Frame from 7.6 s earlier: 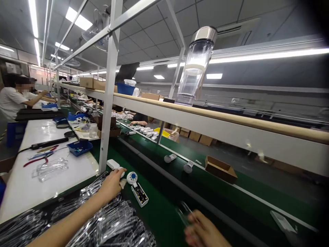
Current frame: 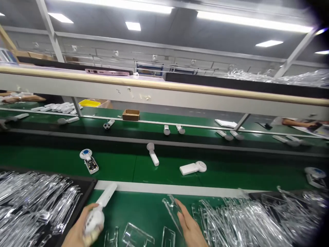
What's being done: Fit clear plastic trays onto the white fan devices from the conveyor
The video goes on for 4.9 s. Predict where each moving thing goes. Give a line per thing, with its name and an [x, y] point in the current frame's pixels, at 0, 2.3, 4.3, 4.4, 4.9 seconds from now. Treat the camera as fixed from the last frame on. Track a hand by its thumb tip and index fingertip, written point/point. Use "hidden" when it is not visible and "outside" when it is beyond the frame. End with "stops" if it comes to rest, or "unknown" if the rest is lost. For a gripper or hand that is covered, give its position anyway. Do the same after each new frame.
white handheld fan: [100, 209] [102, 148] stops
white handheld fan: [153, 154] [143, 173] [119, 153] stops
white handheld fan: [193, 168] [193, 168] [158, 193] [158, 195] [154, 198]
left hand: [101, 212]/[98, 204] [147, 169]/[144, 171] [159, 182]/[157, 179] [159, 183]/[157, 181] [157, 195]/[154, 190]
right hand: [182, 210]/[176, 200] [173, 205]/[170, 215] [177, 190]/[169, 186] [179, 185]/[169, 197] [174, 183]/[164, 196]

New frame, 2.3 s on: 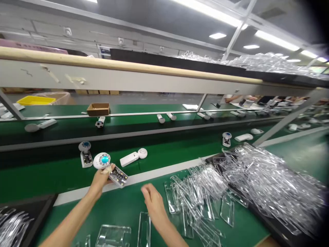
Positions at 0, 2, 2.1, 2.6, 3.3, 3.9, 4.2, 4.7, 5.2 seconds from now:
white handheld fan: [110, 169] [53, 158] stops
white handheld fan: [134, 157] [118, 187] [119, 190] [118, 196] [119, 178] [111, 169] stops
clear plastic tray: hidden hidden hidden hidden hidden [111, 234] [122, 222] [141, 211] hidden
left hand: [115, 164]/[114, 166] [123, 175]/[125, 172] [125, 175]/[126, 174] [125, 187]/[125, 182] [127, 172]/[127, 173] outside outside outside outside
right hand: [143, 190]/[142, 200] [144, 176]/[138, 174] [146, 171]/[138, 185] [142, 170]/[135, 185] [140, 167]/[134, 179] [121, 217]/[116, 211] [133, 217]/[125, 204] [153, 219]/[137, 217] outside/[112, 235]

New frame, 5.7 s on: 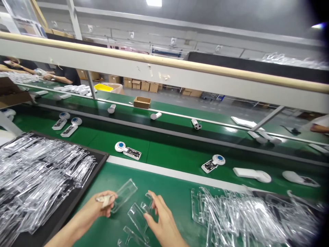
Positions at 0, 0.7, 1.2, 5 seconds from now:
white handheld fan: [213, 163] [213, 163] [213, 163] [150, 173]
clear plastic tray: [123, 195] [156, 218] [172, 238] hidden
clear plastic tray: [133, 239] [133, 239] outside hidden
left hand: [116, 194]/[116, 199] [138, 214]/[137, 219] [126, 246]/outside [150, 156]/[149, 154]
right hand: [148, 214]/[146, 194] [159, 229]/[159, 202] [166, 224]/[159, 220] [163, 182]/[167, 173]

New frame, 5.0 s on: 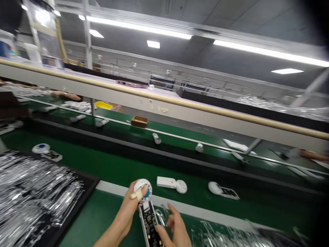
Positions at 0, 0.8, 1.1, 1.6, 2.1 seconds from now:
white handheld fan: [147, 209] [176, 228] [167, 239] [143, 211] [116, 165]
left hand: [146, 186]/[145, 183] [178, 219]/[166, 204] [174, 231]/[165, 218] [149, 200]/[145, 203] [138, 170]/[138, 162]
right hand: [160, 220]/[164, 206] [168, 245]/[176, 218] [193, 233]/[179, 227] [177, 221]/[171, 231] outside

